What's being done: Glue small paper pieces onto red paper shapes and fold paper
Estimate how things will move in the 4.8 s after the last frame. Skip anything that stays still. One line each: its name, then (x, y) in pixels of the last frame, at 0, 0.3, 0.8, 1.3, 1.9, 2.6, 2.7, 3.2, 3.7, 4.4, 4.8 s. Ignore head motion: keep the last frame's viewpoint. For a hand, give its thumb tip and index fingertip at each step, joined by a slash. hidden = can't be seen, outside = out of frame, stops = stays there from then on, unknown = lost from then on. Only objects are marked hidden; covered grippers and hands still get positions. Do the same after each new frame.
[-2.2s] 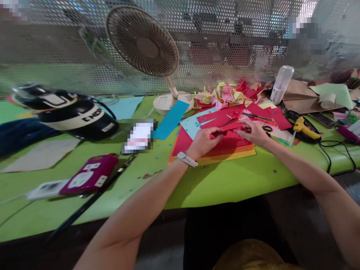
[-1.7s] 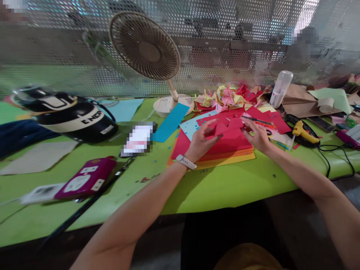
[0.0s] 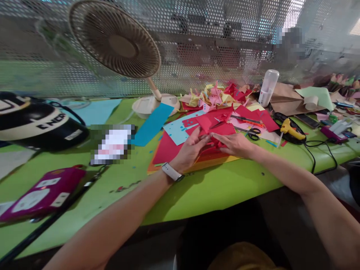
red paper cutout shape: (214, 121) (216, 119) (214, 127) (215, 131) (210, 143) (207, 147) (206, 147) (207, 146) (213, 144) (210, 144) (208, 144)
metal tweezers: (218, 124) (218, 124) (218, 124) (218, 124) (218, 124) (218, 124) (218, 124) (218, 124) (218, 124) (205, 129) (223, 131)
left hand: (211, 135)/(210, 129) (206, 130)/(205, 126) (205, 129)/(203, 129) (206, 130)/(204, 131) (209, 141)/(209, 141) (199, 142)/(200, 142) (198, 142)/(199, 143) (199, 145)/(201, 146) (204, 149)/(205, 147) (204, 153)/(205, 145) (203, 152)/(204, 147)
right hand: (219, 150)/(210, 136) (237, 121)/(234, 113) (264, 117)/(262, 117) (263, 114)/(261, 114) (259, 120)/(256, 121) (268, 118)/(265, 118) (267, 118)/(265, 119) (271, 102)/(269, 103) (241, 120)/(238, 120) (224, 126)/(222, 128) (252, 131)/(246, 125)

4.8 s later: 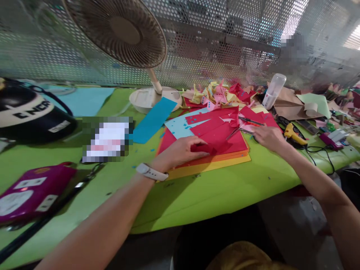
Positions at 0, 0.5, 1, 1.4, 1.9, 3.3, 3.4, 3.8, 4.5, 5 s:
yellow hot glue gun: (292, 133) (291, 133) (297, 124) (264, 117) (230, 138) (228, 143) stops
left hand: (210, 153)/(209, 147) (198, 155)/(197, 151) (200, 149)/(202, 146) (200, 147)/(203, 145) stops
right hand: (257, 134)/(251, 127) (293, 140)/(294, 135) (294, 128)/(297, 125) (259, 124)/(261, 126) (228, 147)/(227, 143) (224, 151)/(223, 145) (224, 151)/(223, 146) (224, 151)/(223, 146) (225, 152)/(224, 147) (226, 151)/(227, 148)

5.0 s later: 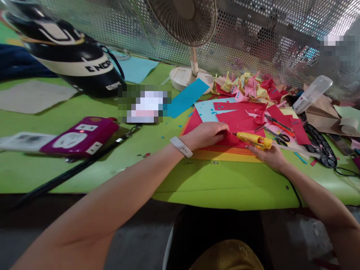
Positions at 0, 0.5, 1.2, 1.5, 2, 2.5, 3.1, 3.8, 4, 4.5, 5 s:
red paper cutout shape: (234, 139) (237, 135) (237, 135) (238, 134) (237, 134) (239, 135) (242, 136) stops
yellow hot glue gun: (256, 140) (288, 145) (318, 149) (312, 151) (318, 153) stops
metal tweezers: (259, 130) (259, 130) (259, 130) (259, 130) (259, 130) (261, 132) (277, 121) (243, 98) (235, 98) (230, 95) (228, 95)

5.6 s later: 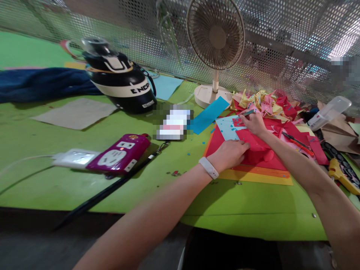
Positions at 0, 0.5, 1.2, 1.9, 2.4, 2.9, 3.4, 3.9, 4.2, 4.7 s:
metal tweezers: (247, 114) (247, 114) (247, 114) (283, 161) (282, 175) (281, 174) (280, 173) (281, 172) (281, 171) (281, 160)
left hand: (242, 153)/(245, 151) (242, 153)/(245, 151) (242, 153)/(246, 151) (244, 159)/(251, 152) (249, 162)/(246, 160) (250, 163)/(248, 160) (250, 161)/(248, 160) stops
right hand: (240, 115)/(238, 117) (241, 115)/(239, 116) (240, 114)/(238, 116) (272, 160)/(268, 155) (272, 173)/(268, 167) (270, 173)/(269, 165) (269, 173)/(267, 165) unknown

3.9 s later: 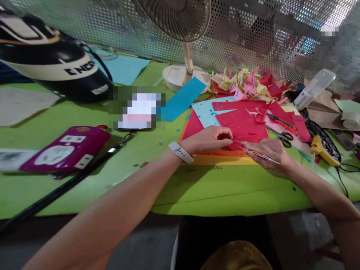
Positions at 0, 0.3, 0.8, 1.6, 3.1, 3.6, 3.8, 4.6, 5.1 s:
red paper cutout shape: (238, 144) (238, 144) (239, 144) (239, 144) (244, 140) (242, 131) (241, 128) (245, 134) (235, 127)
metal tweezers: (260, 153) (260, 152) (262, 140) (262, 138) (262, 131) (263, 127) (268, 125) (288, 114) (305, 119)
left hand: (233, 143)/(230, 145) (232, 143)/(230, 145) (233, 143)/(230, 146) (233, 143)/(231, 146) (237, 146)/(229, 148) (234, 127)/(232, 124) (230, 122)/(226, 128) (239, 134)/(234, 135) (230, 123)/(225, 124)

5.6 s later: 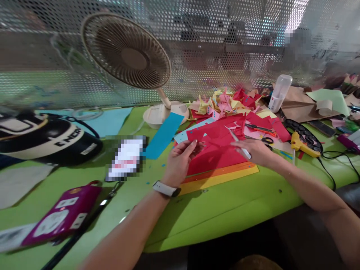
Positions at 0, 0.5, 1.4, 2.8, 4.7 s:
red paper cutout shape: (201, 138) (194, 133) (198, 143) (205, 149) (199, 141)
yellow hot glue gun: (301, 146) (301, 146) (301, 146) (301, 146) (282, 119)
metal tweezers: (239, 144) (237, 152) (239, 158) (237, 157) (234, 155)
left hand: (196, 142)/(195, 142) (188, 139)/(184, 141) (192, 144)/(191, 146) (200, 146)/(199, 149) (189, 142)/(188, 144)
right hand: (239, 150)/(231, 146) (241, 156)/(232, 156) (242, 161)/(233, 158) (242, 158)/(233, 158) (270, 130)/(269, 128)

